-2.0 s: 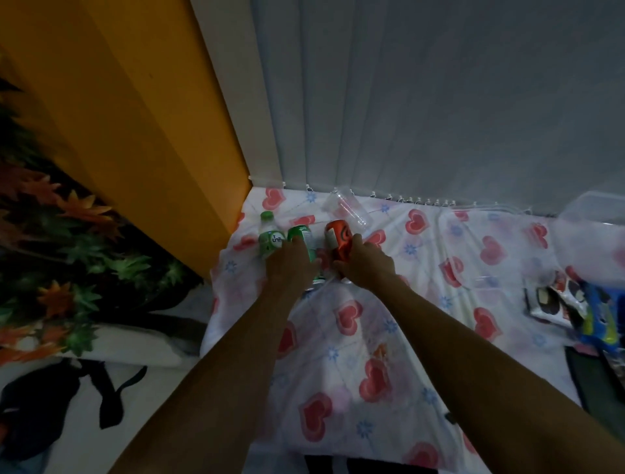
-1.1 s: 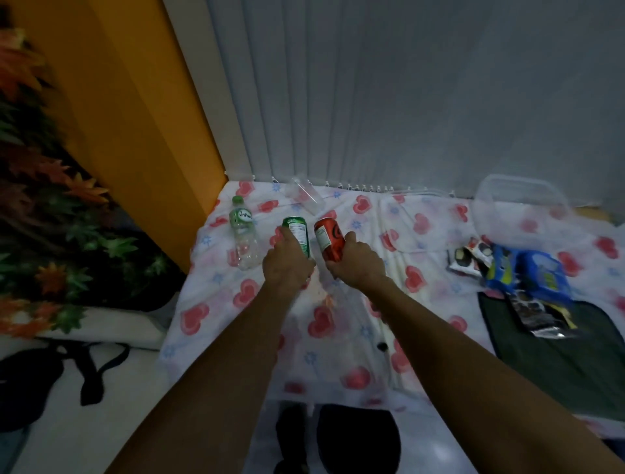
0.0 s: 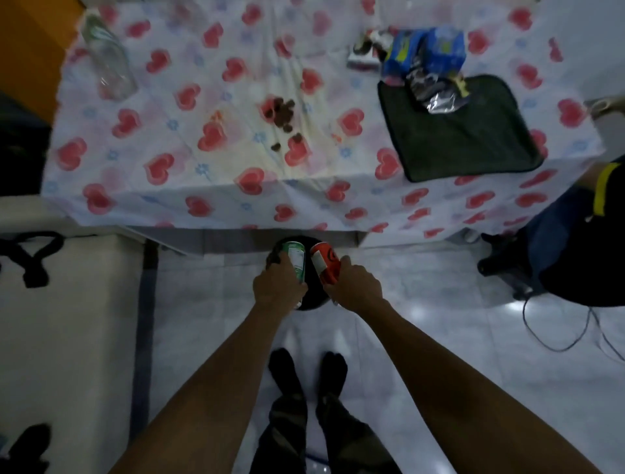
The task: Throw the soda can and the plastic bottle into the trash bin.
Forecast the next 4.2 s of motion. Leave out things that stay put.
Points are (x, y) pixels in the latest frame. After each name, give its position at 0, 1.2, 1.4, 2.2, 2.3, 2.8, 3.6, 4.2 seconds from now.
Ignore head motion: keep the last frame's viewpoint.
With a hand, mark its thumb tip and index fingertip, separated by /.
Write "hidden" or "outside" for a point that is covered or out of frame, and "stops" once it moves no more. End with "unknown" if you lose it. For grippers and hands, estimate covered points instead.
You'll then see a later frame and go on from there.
clear plastic bottle with green cap: (109, 59) (109, 59) (109, 59) (109, 59) (109, 59) (109, 59) (115, 67) (115, 45)
clear plastic cup: (184, 14) (184, 14) (184, 14) (184, 14) (184, 14) (184, 14) outside outside
left hand: (306, 283)/(280, 252) (295, 229)/(272, 218) (275, 178)/(249, 168) outside outside outside (119, 36)/(84, 8) (119, 9)/outside
right hand: (323, 284)/(343, 261) (301, 239)/(320, 222) (289, 191)/(310, 167) outside outside outside (161, 8)/outside (168, 2)/outside

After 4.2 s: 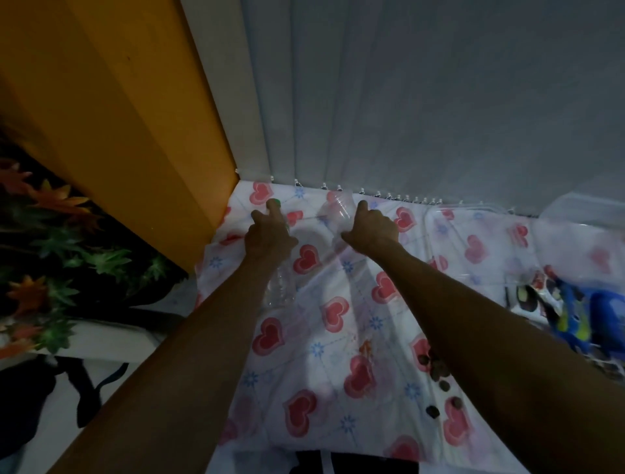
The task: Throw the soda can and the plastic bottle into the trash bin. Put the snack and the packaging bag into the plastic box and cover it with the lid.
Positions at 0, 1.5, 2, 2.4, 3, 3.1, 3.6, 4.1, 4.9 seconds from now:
clear plastic bottle with green cap: (277, 256) outside outside outside outside outside outside outside hidden
clear plastic cup: (341, 212) outside outside outside outside outside outside outside hidden
left hand: (298, 238)/(273, 202) outside outside outside outside outside/(387, 473) outside outside outside
right hand: (342, 233)/(362, 211) outside outside outside outside outside outside outside outside

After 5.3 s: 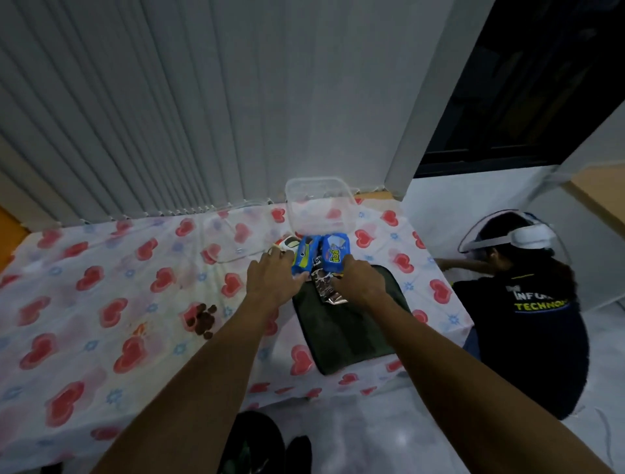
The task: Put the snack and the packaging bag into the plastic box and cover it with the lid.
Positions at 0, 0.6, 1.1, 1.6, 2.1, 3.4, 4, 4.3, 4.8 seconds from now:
narrow blue cookie pack: (305, 254) (305, 254) (314, 248) (318, 222) (329, 209) (321, 221) stops
wide blue snack bag: (335, 251) (335, 251) (342, 245) (364, 216) (354, 190) (326, 206) stops
small white and brown snack packet: (275, 257) (275, 257) (275, 257) (275, 257) (275, 257) (275, 257) (283, 256) (283, 255) (283, 218)
small white and brown snack packet: (289, 243) (289, 243) (289, 243) (289, 243) (289, 243) (289, 243) (289, 252) (291, 251) (303, 210)
left hand: (307, 271)/(290, 256) (319, 257)/(303, 244) (316, 259)/(302, 239) (311, 231)/(308, 208) (316, 208)/(322, 200) (295, 222)/(289, 216) (293, 268)/(274, 241) (293, 268)/(272, 241) (291, 233)/(283, 218)
right hand: (329, 277)/(346, 264) (317, 252)/(343, 234) (326, 256)/(357, 231) (358, 227)/(382, 198) (361, 207)/(367, 183) (310, 202)/(303, 197) (299, 258)/(287, 236) (295, 258)/(290, 241) (300, 216)/(308, 205)

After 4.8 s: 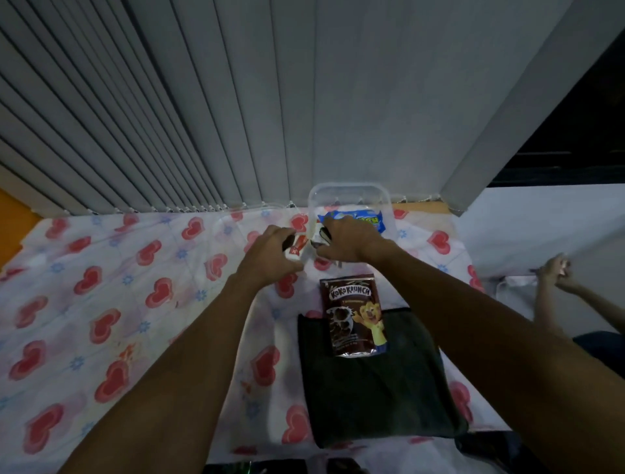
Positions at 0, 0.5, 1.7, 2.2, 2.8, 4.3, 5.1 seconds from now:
small white and brown snack packet: (295, 245) (338, 198) (337, 204) (330, 202) (329, 210) (329, 210) hidden
small white and brown snack packet: (321, 237) (355, 201) (352, 204) (354, 202) (358, 210) (358, 210) hidden
brown Koko Krunch bag: (353, 316) (353, 316) (353, 316) (353, 316) (353, 316) (345, 279) (351, 219)
left hand: (302, 268)/(296, 243) (349, 218)/(337, 200) (331, 215)/(336, 202) (335, 217)/(335, 208) (338, 263)/(334, 249) (325, 294)/(321, 273) (335, 217)/(337, 219)
right hand: (316, 247)/(329, 231) (351, 215)/(357, 194) (356, 208)/(351, 204) (363, 219)/(356, 203) (369, 261)/(369, 247) (366, 289)/(375, 270) (371, 226)/(375, 221)

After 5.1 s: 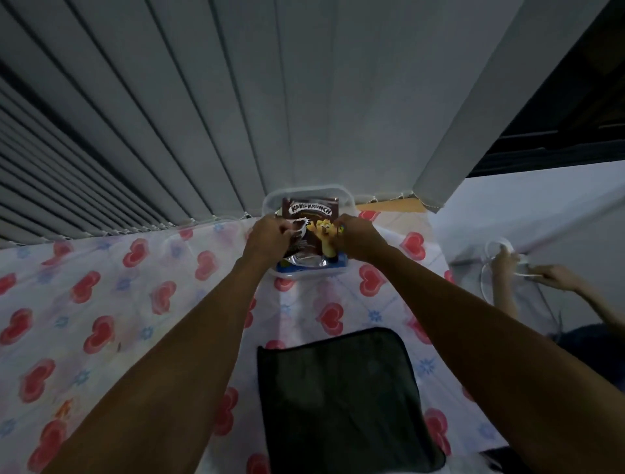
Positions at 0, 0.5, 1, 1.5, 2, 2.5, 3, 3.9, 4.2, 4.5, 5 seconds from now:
clear plastic lid: (202, 264) (202, 264) (202, 264) (202, 264) (202, 264) (201, 263) (174, 274) (282, 259) (304, 236) (307, 232) (308, 229)
left hand: (291, 233)/(295, 233) (310, 243)/(302, 220) (308, 241)/(293, 225) (221, 278)/(200, 262) (181, 305)/(161, 292) (174, 295)/(153, 285) (75, 270)/(91, 278) (236, 255)/(211, 237) (264, 232)/(248, 222) (273, 226)/(262, 215) (276, 217)/(265, 208)
right hand: (332, 239)/(339, 232) (312, 237)/(318, 219) (309, 244)/(319, 220) (239, 273)/(246, 246) (227, 302)/(234, 275) (227, 291)/(242, 270) (209, 281)/(218, 262) (328, 235)/(342, 237) (352, 222)/(356, 208) (353, 211)/(351, 205) (353, 207)/(351, 209)

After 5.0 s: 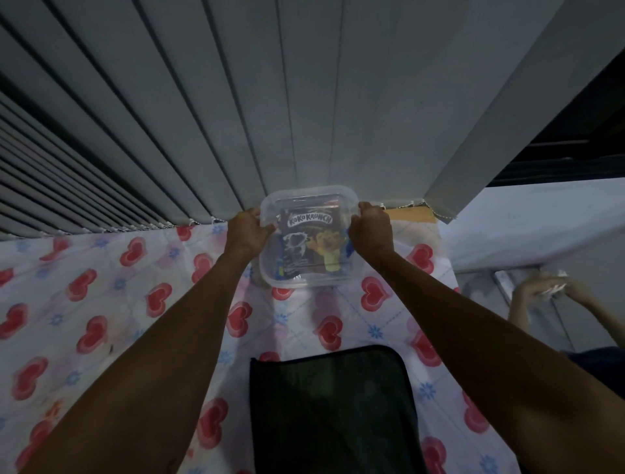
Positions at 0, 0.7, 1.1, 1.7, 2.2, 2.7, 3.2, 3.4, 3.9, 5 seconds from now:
clear plastic lid: (310, 237) (312, 237) (313, 239) (311, 243) (311, 244) (312, 239) (313, 236) (313, 236) (312, 238) (212, 393)
left hand: (276, 224)/(266, 214) (277, 222)/(265, 211) (279, 225)/(265, 213) (271, 249)/(258, 257) (270, 253)/(261, 262) (272, 223)/(265, 206) (278, 216)/(272, 195) (278, 216)/(271, 195) (278, 217)/(273, 200) outside
right hand: (358, 216)/(356, 219) (355, 211)/(359, 217) (353, 213)/(356, 215) (354, 244)/(366, 255) (348, 250)/(365, 256) (353, 212)/(360, 208) (354, 205)/(352, 193) (351, 205)/(350, 195) (348, 205)/(351, 195) outside/(150, 462)

